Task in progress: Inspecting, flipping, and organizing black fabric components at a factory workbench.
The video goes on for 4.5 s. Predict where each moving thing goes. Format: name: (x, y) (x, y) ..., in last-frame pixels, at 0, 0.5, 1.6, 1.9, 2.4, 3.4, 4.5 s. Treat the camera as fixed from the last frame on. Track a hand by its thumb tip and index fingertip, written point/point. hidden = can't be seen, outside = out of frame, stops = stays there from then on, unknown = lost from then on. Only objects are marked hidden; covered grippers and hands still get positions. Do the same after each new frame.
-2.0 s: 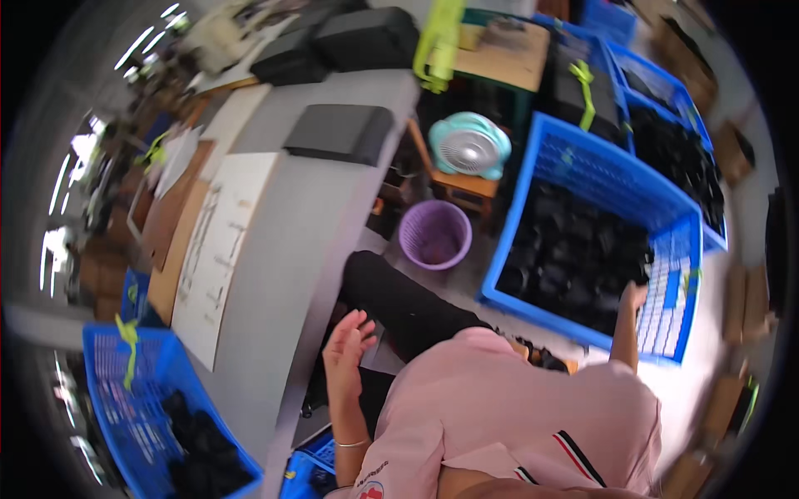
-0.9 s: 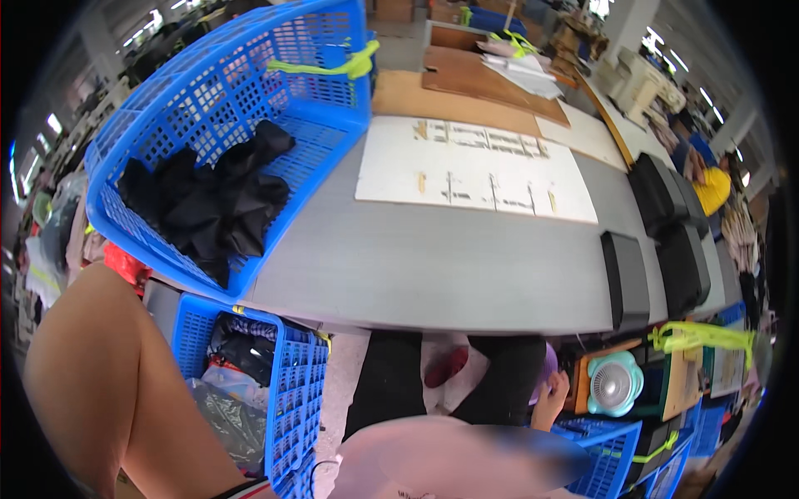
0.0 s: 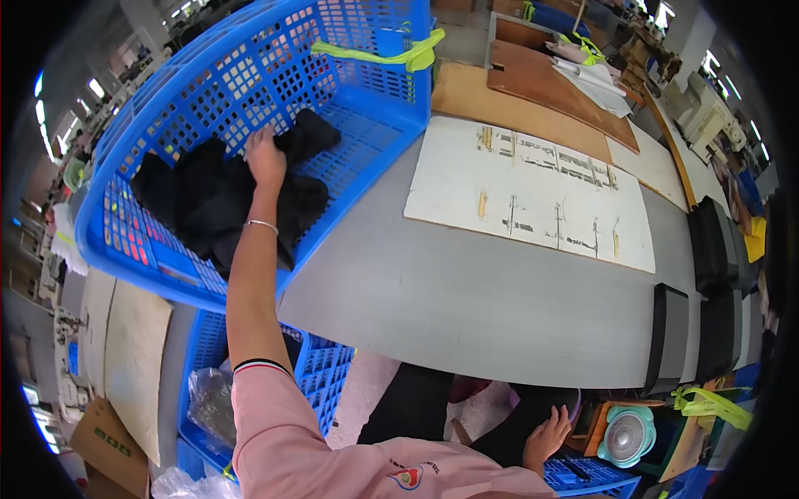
black fabric sleeve with loop: (297, 140) (299, 121) (514, 395) (543, 428) (539, 441) (541, 343) (516, 403)
left hand: (272, 146)/(273, 125) (282, 123)/(283, 116) (537, 457)/(549, 452) outside/(539, 496) (547, 398)/(541, 399) (525, 302)/(526, 309) (509, 356)/(516, 365)
right hand: (548, 423)/(556, 408) (539, 425)/(547, 413) (512, 401)/(514, 389) (554, 361)/(552, 334) (550, 391)/(551, 375) (508, 394)/(504, 378) (547, 387)/(542, 389)

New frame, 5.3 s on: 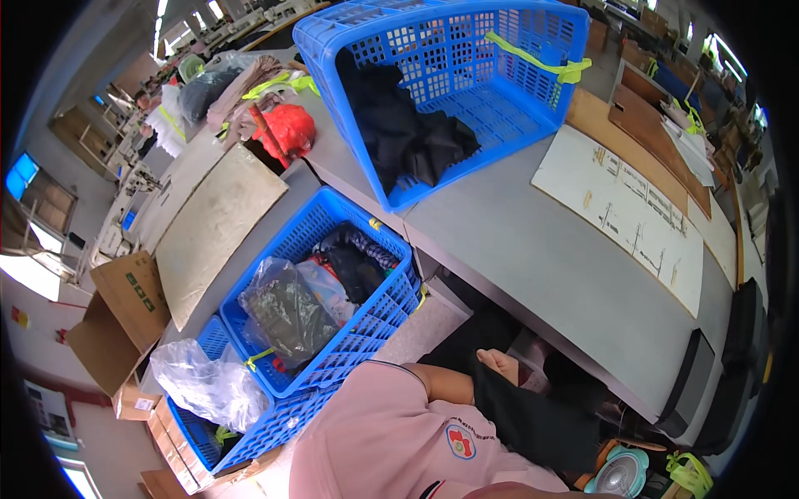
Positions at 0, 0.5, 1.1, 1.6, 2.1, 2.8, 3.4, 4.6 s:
black fabric sleeve with loop: (534, 420) (518, 366) (559, 373) (543, 333) (545, 347) (549, 346) (580, 306) (616, 299)
left hand: (557, 398)/(566, 408) (545, 380)/(558, 382) (543, 363)/(556, 351) (532, 360)/(549, 338) (533, 356)/(547, 339) (556, 354)/(566, 348) (556, 297)/(565, 295) (597, 288)/(605, 289)
right hand: (484, 354)/(482, 367) (585, 362)/(591, 347) (628, 361)/(623, 356) (585, 360)/(599, 347) (582, 355)/(584, 353) (583, 359)/(588, 345) (633, 356)/(633, 345) (610, 336)/(614, 327)

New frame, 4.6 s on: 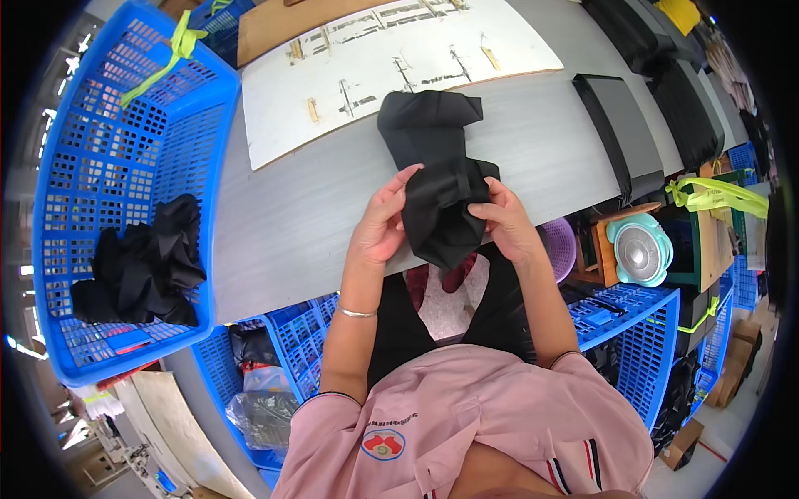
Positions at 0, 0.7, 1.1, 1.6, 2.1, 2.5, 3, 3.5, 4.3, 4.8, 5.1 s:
black fabric sleeve with loop: (436, 172) (426, 161) (420, 148) (422, 149) (422, 149) (422, 149) (422, 149) (422, 149) (490, 185) (502, 203) (489, 225)
flat dark gray insert panel: (623, 132) (623, 132) (623, 132) (621, 124) (613, 123) (525, 246) (470, 301) (483, 292) hidden hidden hidden
left hand: (400, 190)/(418, 169) (389, 195)/(370, 176) (383, 197)/(357, 171) (547, 488)/(595, 489) (525, 339)/(538, 311) (510, 286)/(538, 278) (475, 290)/(503, 283) (478, 289)/(480, 260) (479, 276)/(500, 262) (494, 313)/(478, 270) (477, 306)/(500, 276)
right hand: (474, 204)/(472, 186) (469, 191)/(477, 186) (481, 183)/(498, 157) (617, 150)/(634, 138) (618, 172)/(623, 158) (523, 316)/(520, 300) (511, 337)/(508, 338) (506, 330)/(509, 297) (479, 251)/(480, 233) (528, 235)/(511, 213) (521, 247)/(503, 234)

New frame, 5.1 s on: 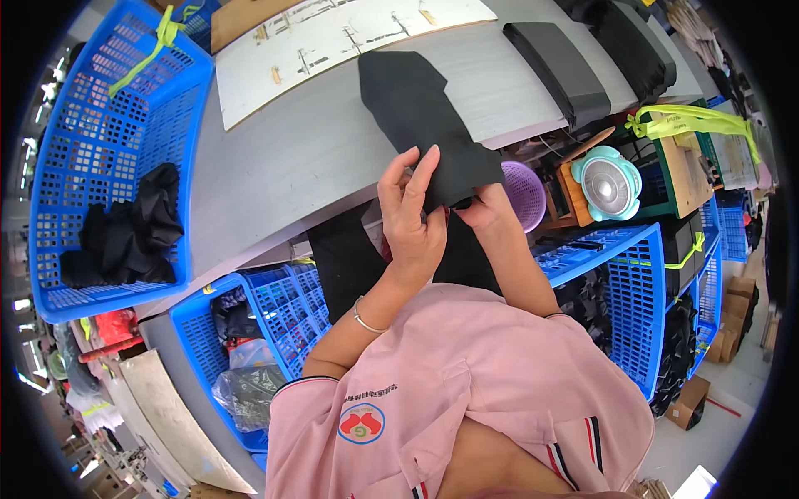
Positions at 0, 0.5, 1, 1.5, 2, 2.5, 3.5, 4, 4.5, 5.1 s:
black fabric sleeve with loop: (424, 127) (410, 134) (421, 123) (407, 120) (399, 122) (392, 137) (409, 223) (554, 267) hidden hidden
left hand: (426, 204)/(434, 154) (422, 209)/(427, 156) (414, 205)/(403, 158) (383, 195)/(393, 186) (415, 203)/(419, 193) (378, 223)/(376, 214) (384, 221)/(389, 204) (446, 234)/(444, 212) (357, 218)/(355, 207) (131, 223)/(104, 263)
right hand: (461, 147)/(444, 141) (450, 152)/(436, 150) (440, 149)/(426, 142) (401, 169)/(398, 155) (389, 182)/(391, 168) (394, 205)/(395, 191) (447, 219)/(440, 208) (576, 276)/(577, 270) (588, 316)/(609, 312) (506, 223)/(506, 202)

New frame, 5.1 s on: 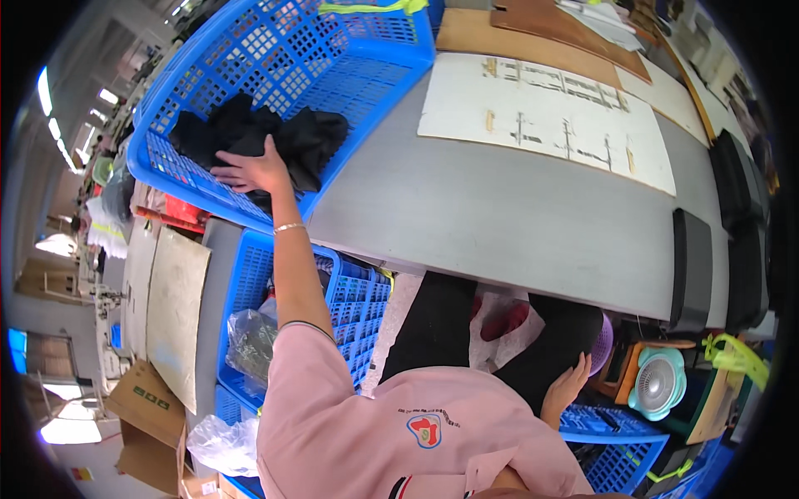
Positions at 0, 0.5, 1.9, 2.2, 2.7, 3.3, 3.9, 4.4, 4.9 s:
black fabric sleeve with loop: hidden hidden (485, 201) (525, 235) (545, 228) (577, 332) (598, 336) (581, 311) (510, 283)
bunch of black fabric pieces: (260, 142) (324, 122) (387, 110) stops
left hand: (272, 138)/(222, 151) (359, 125)/(335, 116) (440, 154)/(445, 150) (491, 233)/(480, 197) (540, 272)/(551, 270) (553, 312)/(549, 291) (562, 296)/(563, 277) (545, 283)/(547, 285) (501, 211)/(507, 219)
right hand: (571, 369)/(584, 353) (585, 366)/(593, 352) (569, 353)/(576, 345) (545, 354)/(550, 345) (517, 274)/(519, 263) (591, 273)/(584, 249) (593, 292)/(605, 269) (560, 274)/(571, 261) (514, 354)/(525, 328)

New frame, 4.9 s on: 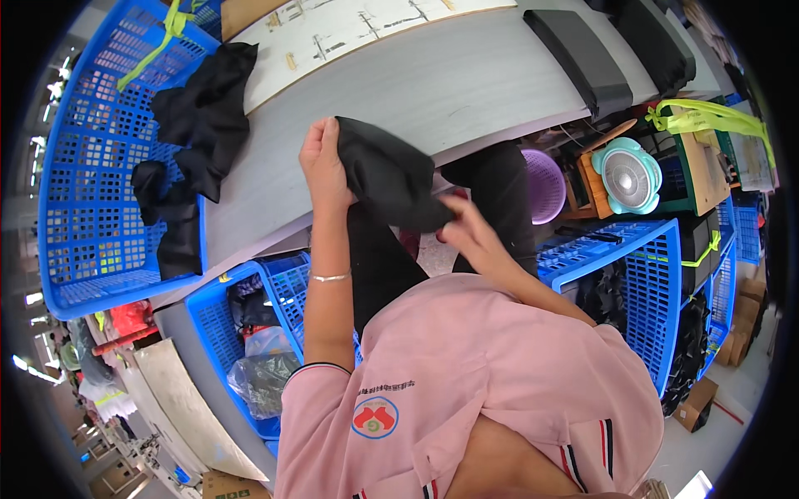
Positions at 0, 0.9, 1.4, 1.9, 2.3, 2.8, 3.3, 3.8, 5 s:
black fabric sleeve with loop: (387, 175) (459, 249) (377, 239) (375, 249) (412, 228) (396, 229) (384, 104) (393, 103) (410, 82)
left hand: (334, 123)/(344, 125) (425, 226)/(445, 205) (355, 148)/(365, 132) (367, 181)/(367, 158) (387, 197)/(393, 175) (390, 207)/(393, 184) (368, 176)/(371, 160) (365, 133)/(362, 119) (391, 129)/(382, 127)
right hand: (439, 233)/(437, 205) (397, 243)/(394, 244) (442, 213)/(439, 209) (433, 211)/(438, 216) (464, 124)/(446, 133) (438, 185)/(433, 158) (458, 65)/(454, 55) (442, 137)/(438, 132) (441, 131)/(451, 100)

